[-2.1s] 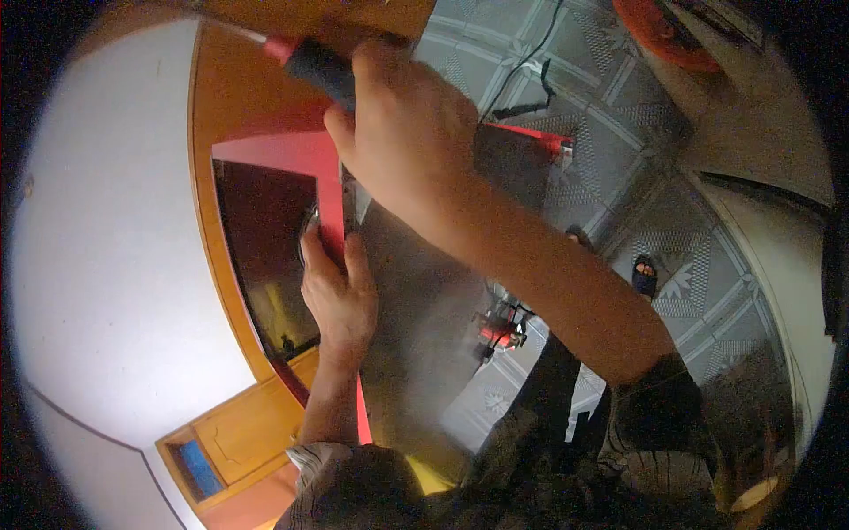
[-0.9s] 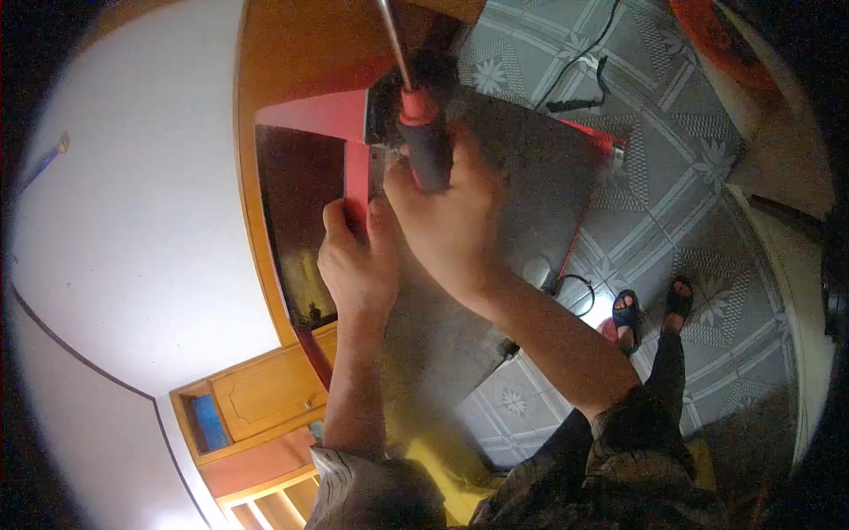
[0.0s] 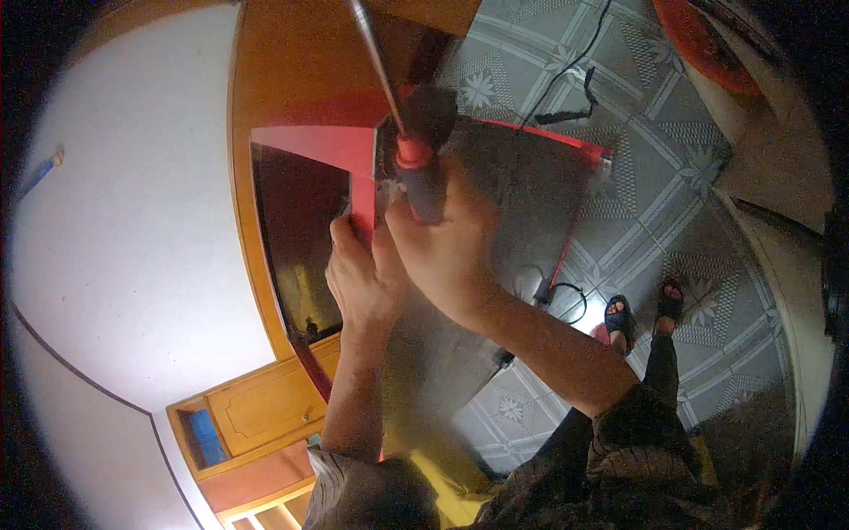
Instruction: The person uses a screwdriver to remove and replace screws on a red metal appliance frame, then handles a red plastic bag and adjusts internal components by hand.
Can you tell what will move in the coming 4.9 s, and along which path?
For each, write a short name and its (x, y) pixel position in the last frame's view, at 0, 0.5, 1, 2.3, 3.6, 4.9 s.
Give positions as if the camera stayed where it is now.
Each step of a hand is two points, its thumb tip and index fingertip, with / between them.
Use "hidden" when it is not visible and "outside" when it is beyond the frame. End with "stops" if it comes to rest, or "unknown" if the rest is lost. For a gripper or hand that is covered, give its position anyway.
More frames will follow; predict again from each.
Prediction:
red and black screwdriver: (413, 150) (408, 172) (504, 3) (493, 37) (373, 186) (352, 216)
left hand: (380, 224)/(362, 226) (383, 229)/(364, 228) (371, 229)/(360, 228) (381, 231)/(366, 230) (393, 229)/(352, 206) (399, 235)/(360, 213)
right hand: (393, 197)/(411, 168) (388, 209)/(412, 174) (448, 28)/(473, 23) outside/(460, 17) (379, 228)/(400, 212) (407, 234)/(417, 226)

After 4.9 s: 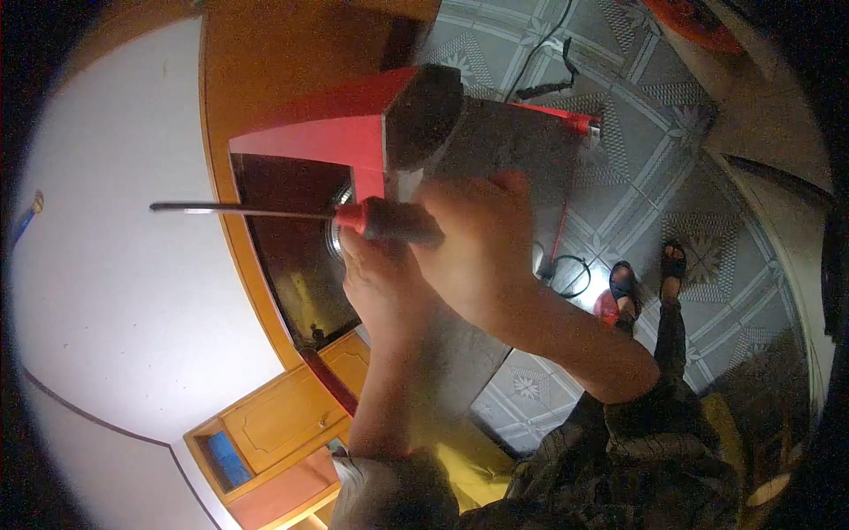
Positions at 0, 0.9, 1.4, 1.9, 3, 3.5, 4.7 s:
red and black screwdriver: (353, 217) (334, 250) (324, 225) (351, 188) (505, 137) (428, 39) (564, 259)
left hand: (403, 231)/(359, 213) (398, 230)/(370, 213) (386, 215)/(360, 204) (378, 208)/(356, 196) (391, 208)/(362, 216) (393, 210)/(360, 218) (398, 215)/(358, 208)
right hand: (414, 229)/(424, 220) (412, 211)/(401, 193) (395, 206)/(397, 185) (390, 202)/(401, 161) (461, 141)/(478, 123) outside (600, 296)/(587, 235)

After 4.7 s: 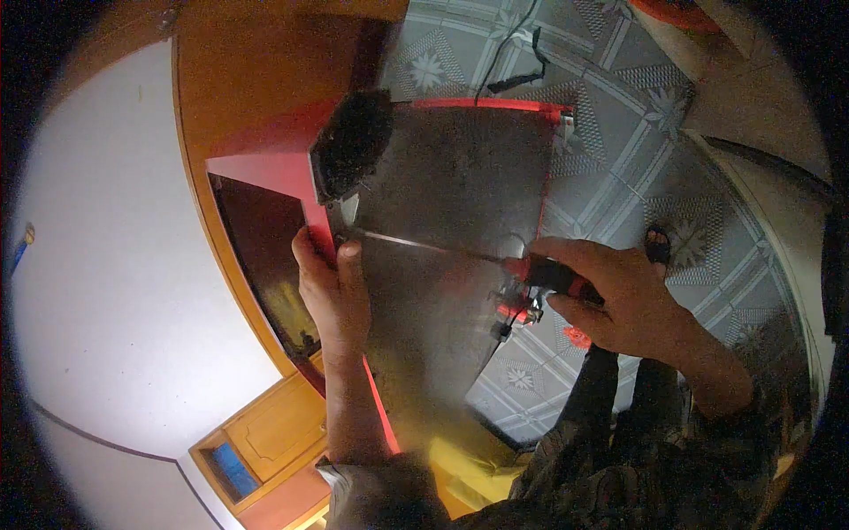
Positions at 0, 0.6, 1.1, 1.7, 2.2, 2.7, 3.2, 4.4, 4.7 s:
red and black screwdriver: (520, 268) (505, 258) (513, 254) (510, 252) (502, 283) (500, 286) (485, 306) (475, 295) (489, 263)
right hand: (561, 302)/(542, 242) (553, 289)/(526, 235) (561, 280)/(532, 230) (566, 271)/(529, 229) (549, 324)/(526, 263) (549, 334)/(531, 268) (525, 346)/(517, 346) (522, 334)/(520, 330) (555, 311)/(537, 261)

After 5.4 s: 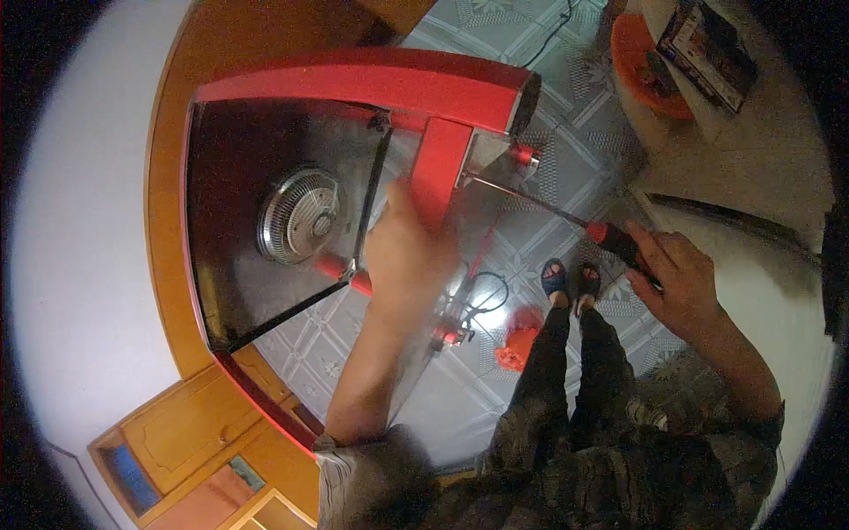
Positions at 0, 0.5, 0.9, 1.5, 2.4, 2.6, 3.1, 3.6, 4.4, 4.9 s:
red and black screwdriver: (596, 232) (601, 231) (591, 249) (594, 232) (579, 241) (579, 248) (582, 265) (582, 262) (544, 307) (587, 266)
left hand: (446, 213)/(415, 198) (452, 213)/(411, 198) (448, 206)/(406, 194) (439, 206)/(405, 178) (423, 215)/(392, 192) (424, 218)/(393, 191) (431, 239)/(428, 207) (427, 245)/(425, 211) (424, 249)/(406, 228) (430, 237)/(417, 206)
right hand: (631, 273)/(634, 230) (658, 258)/(636, 254) (634, 270)/(627, 253) (640, 285)/(641, 231) (633, 294)/(623, 259) (626, 304)/(625, 265) (617, 311)/(625, 267) (627, 303)/(623, 291) (584, 357)/(594, 323) (628, 316)/(630, 283)

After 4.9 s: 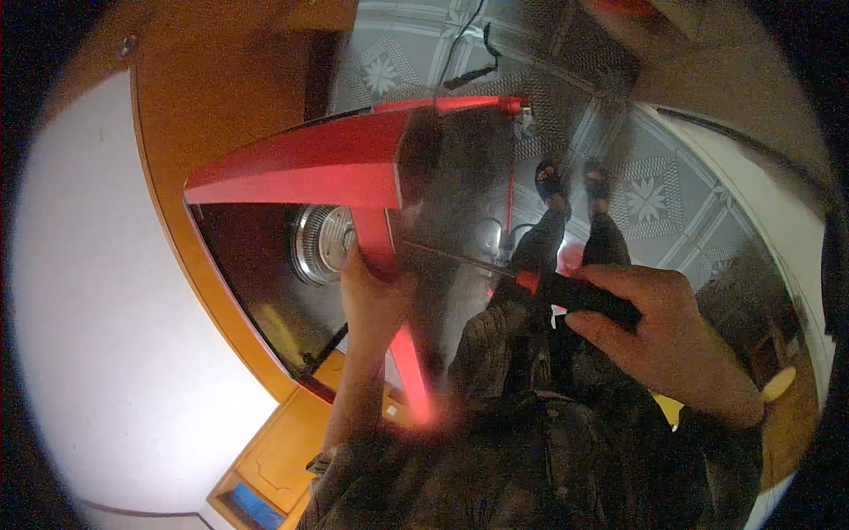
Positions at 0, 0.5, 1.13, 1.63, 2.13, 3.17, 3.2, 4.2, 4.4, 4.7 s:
red and black screwdriver: (528, 281) (529, 269) (539, 271) (532, 293) (524, 289) (601, 283) (613, 271) (612, 162) (613, 155) (607, 178)
left hand: (405, 267)/(386, 243) (402, 249)/(366, 239) (407, 264)/(387, 233) (402, 271)/(381, 234) (400, 273)/(378, 234) (410, 269)/(369, 224) (413, 265)/(368, 221) (542, 315)/(536, 303) (611, 290)/(587, 265) (637, 267)/(624, 250)
right hand: (577, 327)/(586, 283) (608, 309)/(583, 256) (602, 311)/(579, 250) (590, 338)/(576, 282) (583, 339)/(568, 276) (629, 329)/(639, 272) (634, 319)/(645, 267) (599, 194)/(604, 181) (617, 184)/(615, 170) (610, 200)/(611, 188)

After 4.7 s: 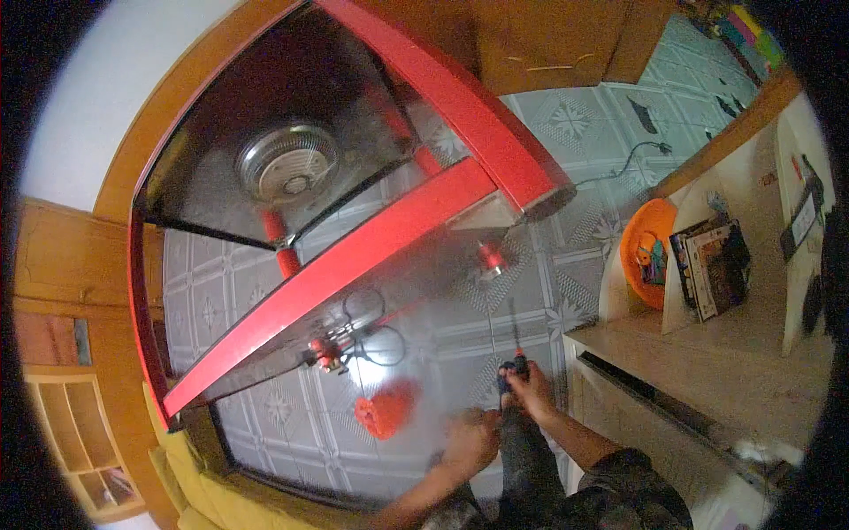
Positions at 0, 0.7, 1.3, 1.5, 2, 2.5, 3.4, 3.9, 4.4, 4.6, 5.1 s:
red and black screwdriver: (520, 358) (446, 361) (412, 362) (438, 381) (437, 379) (454, 381) (469, 345) (453, 353) (446, 362) (445, 365) hidden
left hand: (497, 430)/(498, 411) (435, 359)/(436, 351) (378, 356)/(374, 350) (357, 361)/(353, 354) (340, 370)/(336, 363) (348, 364)/(344, 361) (376, 388)/(370, 383) (373, 418)/(365, 413) (371, 431)/(370, 427) (379, 418)/(379, 414) (393, 401)/(386, 390)
right hand: (508, 373)/(515, 366) (440, 335)/(445, 332) (419, 366)/(420, 360) (445, 385)/(445, 379) (443, 386)/(443, 375) (462, 389)/(460, 374) (477, 351)/(476, 339) (461, 359)/(460, 348) (451, 369)/(451, 357) (446, 371)/(446, 359) (309, 462)/(305, 458)

